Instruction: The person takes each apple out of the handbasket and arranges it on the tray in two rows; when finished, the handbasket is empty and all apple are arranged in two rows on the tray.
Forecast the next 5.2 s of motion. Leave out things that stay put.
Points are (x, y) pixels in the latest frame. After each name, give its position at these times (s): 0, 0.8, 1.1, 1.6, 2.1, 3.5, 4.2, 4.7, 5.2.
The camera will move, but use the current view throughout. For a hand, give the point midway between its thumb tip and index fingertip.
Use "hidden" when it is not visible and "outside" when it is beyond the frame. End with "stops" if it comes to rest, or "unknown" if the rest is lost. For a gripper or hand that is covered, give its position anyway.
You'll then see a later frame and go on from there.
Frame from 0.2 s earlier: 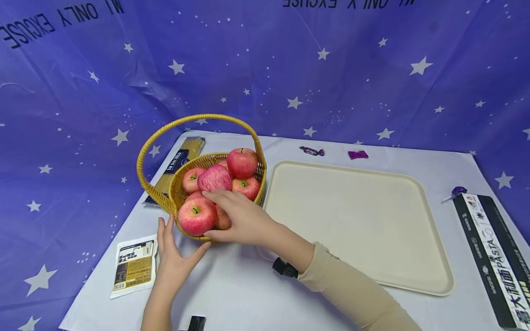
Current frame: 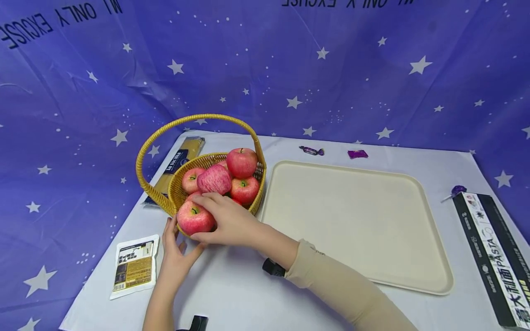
red apple: (195, 217) (214, 208) (259, 193) (351, 185) (404, 190) stops
right hand: (190, 218) (209, 207) (253, 192) (349, 182) (405, 185) (278, 165) (207, 181) (206, 177) (208, 177)

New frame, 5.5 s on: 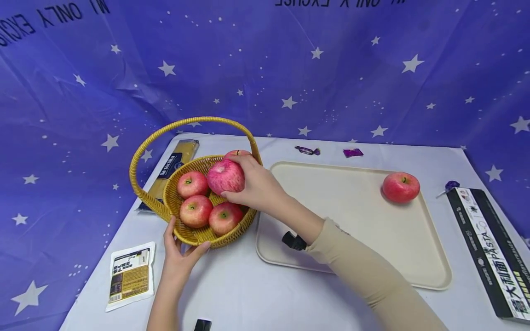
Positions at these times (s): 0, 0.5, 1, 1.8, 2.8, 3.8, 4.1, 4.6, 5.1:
pink streaked apple: (225, 177) (323, 170) (352, 179) (352, 181) (350, 181) stops
right hand: (225, 175) (324, 169) (356, 176) (356, 179) (356, 179) (244, 195) (218, 212) (217, 220) (218, 220)

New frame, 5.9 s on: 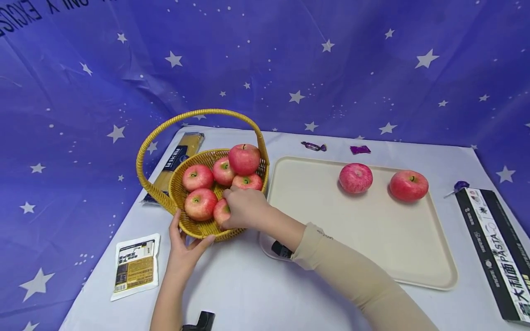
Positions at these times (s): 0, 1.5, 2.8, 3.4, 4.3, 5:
red apple: (226, 212) (317, 175) (325, 175) stops
right hand: (223, 216) (314, 169) (254, 169) (241, 164) (233, 157) (238, 162)

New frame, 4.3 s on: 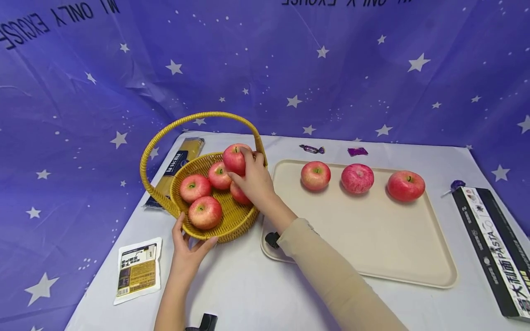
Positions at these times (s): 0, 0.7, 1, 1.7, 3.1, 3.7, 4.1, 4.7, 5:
red apple: (238, 159) (239, 161) (270, 165) (283, 168) stops
red apple: (240, 192) (240, 192) (240, 192) (240, 192) (240, 192) (243, 187) (240, 186) (330, 175) (410, 208)
right hand: (232, 160) (237, 165) (269, 168) (282, 168) (271, 160) (233, 185) (236, 187) (328, 177) (406, 207)

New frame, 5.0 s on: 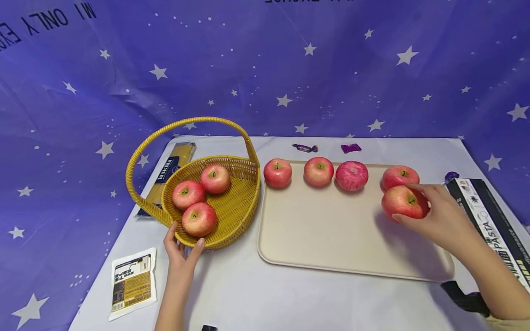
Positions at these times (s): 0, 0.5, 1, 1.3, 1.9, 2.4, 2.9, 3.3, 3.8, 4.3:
red apple: (404, 205) (415, 220) stops
red apple: (200, 220) (200, 220) (200, 220) (200, 220) (200, 220) (197, 220) (198, 222) (197, 215) (251, 189) (344, 201)
right hand: (400, 203) (414, 218) (405, 203) (355, 194) (222, 201) (192, 217) (193, 222) (195, 216) (250, 190) (344, 201)

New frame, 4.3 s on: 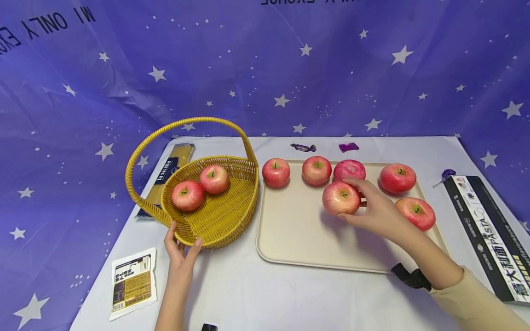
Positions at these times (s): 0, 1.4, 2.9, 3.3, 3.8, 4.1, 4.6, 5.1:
red apple: (341, 200) (356, 209) stops
red apple: (214, 179) (214, 179) (212, 178) (213, 180) (257, 184) (293, 195) (312, 205) (313, 205)
right hand: (341, 199) (349, 200) (208, 177) (209, 179) (256, 184) (292, 195) (310, 204) (312, 204)

